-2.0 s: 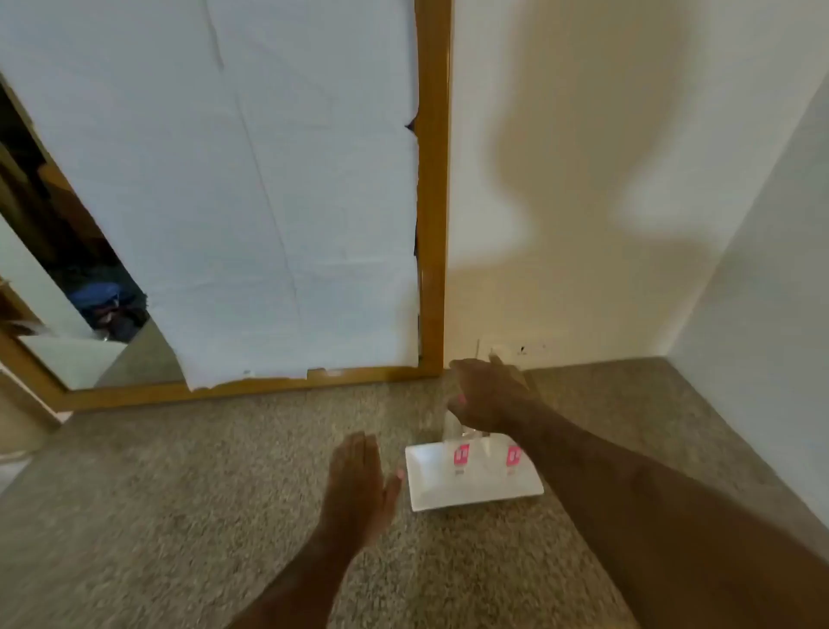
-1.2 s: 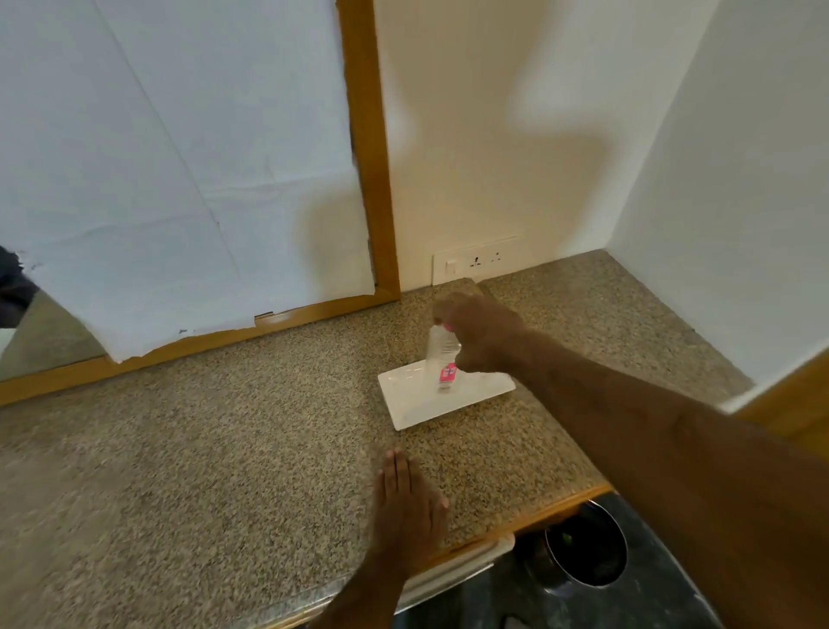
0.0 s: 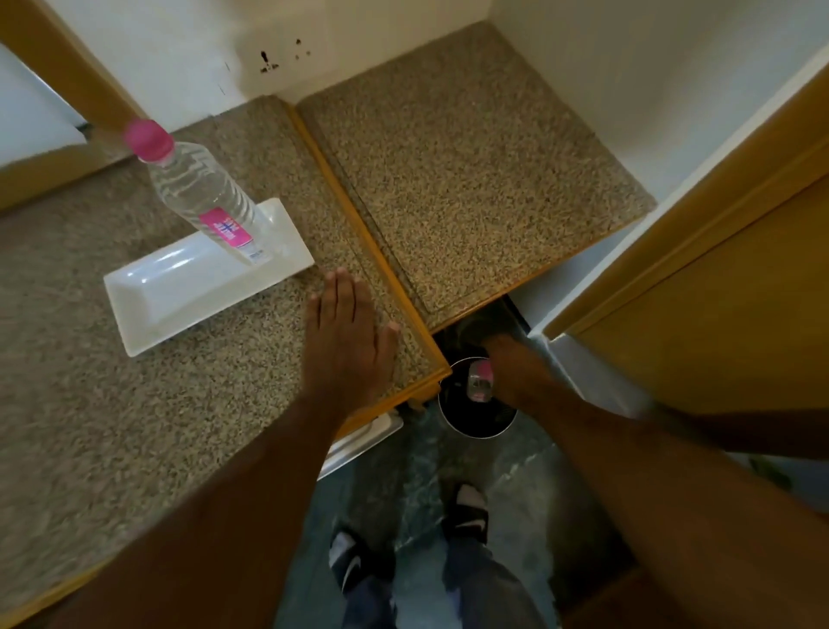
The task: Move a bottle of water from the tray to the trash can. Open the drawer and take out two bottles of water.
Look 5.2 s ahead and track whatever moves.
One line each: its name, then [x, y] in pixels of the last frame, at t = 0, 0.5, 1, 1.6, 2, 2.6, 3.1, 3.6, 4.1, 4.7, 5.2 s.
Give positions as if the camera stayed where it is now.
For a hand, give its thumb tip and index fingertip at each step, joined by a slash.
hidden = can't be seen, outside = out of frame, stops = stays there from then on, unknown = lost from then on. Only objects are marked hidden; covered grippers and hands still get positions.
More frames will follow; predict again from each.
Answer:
clear water bottle with pink cap and label: [481, 380] [470, 389] [462, 389] stops
white mini fridge door: [360, 444] [360, 444] [360, 444] [332, 449] [327, 448] [368, 510] [422, 534] [425, 526] stops
clear water bottle with pink cap and label: hidden hidden hidden hidden hidden [265, 532] [265, 532] [265, 532] [285, 531] [311, 529] outside
clear water bottle with pink cap and label: hidden hidden hidden hidden hidden [381, 489] [381, 489] [381, 489] [386, 487] [372, 508] [351, 530]
left hand: [386, 322]/[357, 283] [310, 377]/[300, 335] [211, 614]/[196, 567] [229, 540]/[214, 511] [229, 541]/[211, 516] [270, 615]/[267, 599] [315, 552]/[307, 525] [354, 480]/[370, 468] [363, 466]/[375, 454] [342, 489]/[347, 470] [302, 557]/[292, 546]
right hand: [489, 381]/[483, 341] [448, 429]/[449, 408] [274, 505]/[280, 479] [275, 500]/[279, 478] [280, 498]/[282, 480] [325, 567]/[333, 538] [377, 550]/[389, 544] [363, 537]/[367, 518] [375, 493]/[396, 471] [368, 506]/[378, 493] [360, 534]/[366, 514]

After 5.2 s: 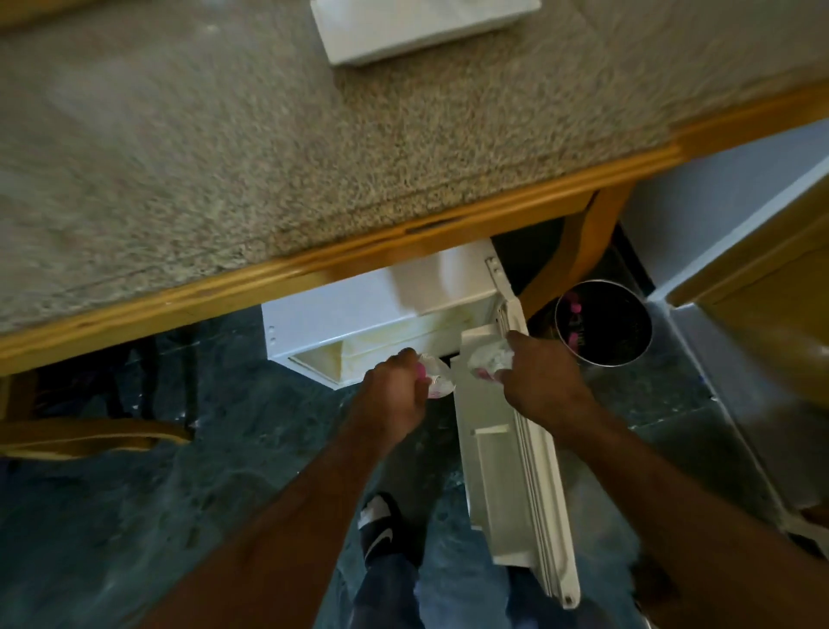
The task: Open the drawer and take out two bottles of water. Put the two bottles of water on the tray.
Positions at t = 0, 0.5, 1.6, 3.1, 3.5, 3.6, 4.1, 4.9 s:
white mini fridge door: [518, 447] [518, 447] [415, 385] [428, 501] hidden hidden hidden hidden
clear water bottle with pink cap and label: [434, 377] [476, 437] [184, 515] hidden hidden hidden outside outside
clear water bottle with pink cap and label: [488, 363] [580, 414] [386, 444] outside outside outside outside outside
left hand: [428, 378]/[417, 367] [441, 425]/[428, 409] [247, 509]/[239, 497] unknown
right hand: [502, 366]/[507, 351] [585, 414]/[589, 412] [396, 441]/[400, 432] outside outside outside outside outside

